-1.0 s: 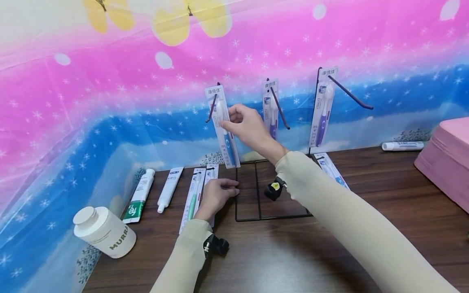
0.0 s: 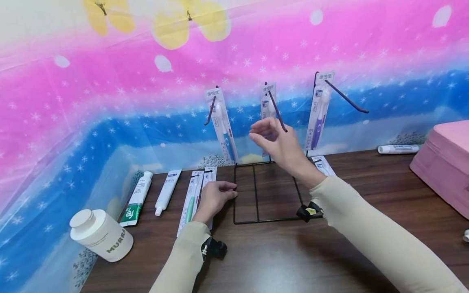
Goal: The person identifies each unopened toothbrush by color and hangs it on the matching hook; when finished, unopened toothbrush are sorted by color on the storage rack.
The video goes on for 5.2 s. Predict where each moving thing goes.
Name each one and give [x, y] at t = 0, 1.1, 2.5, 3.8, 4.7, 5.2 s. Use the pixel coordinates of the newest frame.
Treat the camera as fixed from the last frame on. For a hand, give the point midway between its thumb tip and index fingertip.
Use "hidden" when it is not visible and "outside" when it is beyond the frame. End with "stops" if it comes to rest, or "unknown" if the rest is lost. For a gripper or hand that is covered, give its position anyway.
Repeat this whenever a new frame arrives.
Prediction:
packaged purple toothbrush: [269, 114] [269, 122] [284, 163] [362, 155] [338, 136] [329, 123]
right hand: [246, 131] [265, 115] [282, 159] [358, 148] [333, 129] [324, 117]

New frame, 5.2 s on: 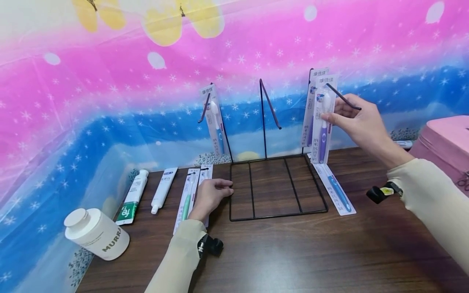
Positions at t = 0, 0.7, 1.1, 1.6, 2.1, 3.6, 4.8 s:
packaged blue toothbrush: [332, 184] [332, 184] [332, 184] [332, 184] [334, 182] [342, 188] [355, 187]
right hand: [318, 114] [317, 116] [326, 134] [322, 160] [317, 167] [325, 177] [316, 168]

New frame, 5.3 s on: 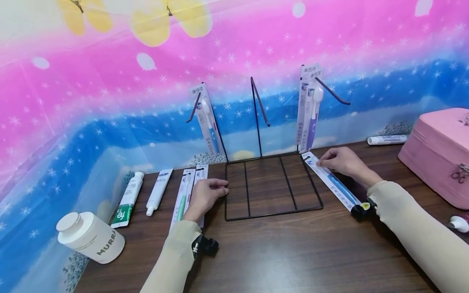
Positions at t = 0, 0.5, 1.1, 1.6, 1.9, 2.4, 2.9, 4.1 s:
packaged blue toothbrush: [331, 181] [330, 180] [345, 156] [352, 133] [367, 118] [376, 122] [310, 160] [206, 160]
left hand: [224, 185] [224, 185] [224, 185] [223, 185] [223, 185] [223, 185] [223, 185] [215, 180]
right hand: [310, 163] [311, 161] [332, 135] [346, 115] [364, 103] [377, 103] [309, 143] [201, 141]

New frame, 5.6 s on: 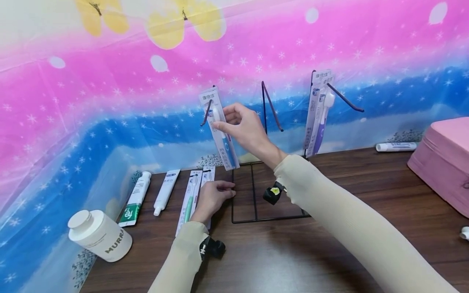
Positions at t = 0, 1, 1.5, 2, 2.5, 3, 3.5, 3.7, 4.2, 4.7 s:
packaged green toothbrush: [207, 179] [207, 179] [207, 179] [207, 179] [207, 179] [207, 179] [207, 179] [207, 179] [207, 179] [214, 192]
left hand: [230, 187] [230, 187] [230, 186] [230, 187] [230, 186] [229, 186] [207, 169] [201, 166] [203, 170] [205, 172]
right hand: [214, 120] [281, 162] [308, 171] [310, 176] [309, 182] stops

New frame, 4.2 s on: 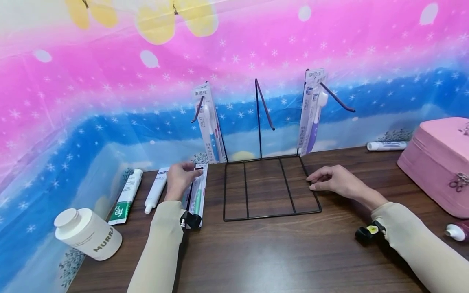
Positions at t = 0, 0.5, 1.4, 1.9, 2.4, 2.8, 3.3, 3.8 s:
packaged green toothbrush: [197, 195] [198, 194] [192, 191] [188, 184] [184, 178] [205, 192] [262, 182] [277, 169]
left hand: [196, 168] [198, 170] [195, 166] [184, 156] [177, 154] [200, 173] [258, 166] [272, 150]

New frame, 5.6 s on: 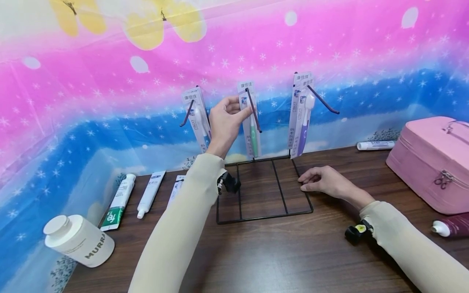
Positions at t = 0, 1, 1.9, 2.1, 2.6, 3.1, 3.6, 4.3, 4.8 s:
packaged green toothbrush: [174, 195] [174, 195] [174, 195] [174, 195] [174, 195] [168, 208] [172, 208] [168, 195] [124, 178]
left hand: [244, 105] [237, 159] [179, 172] [178, 170] [178, 178] [176, 183] [180, 185] [176, 164] [154, 139]

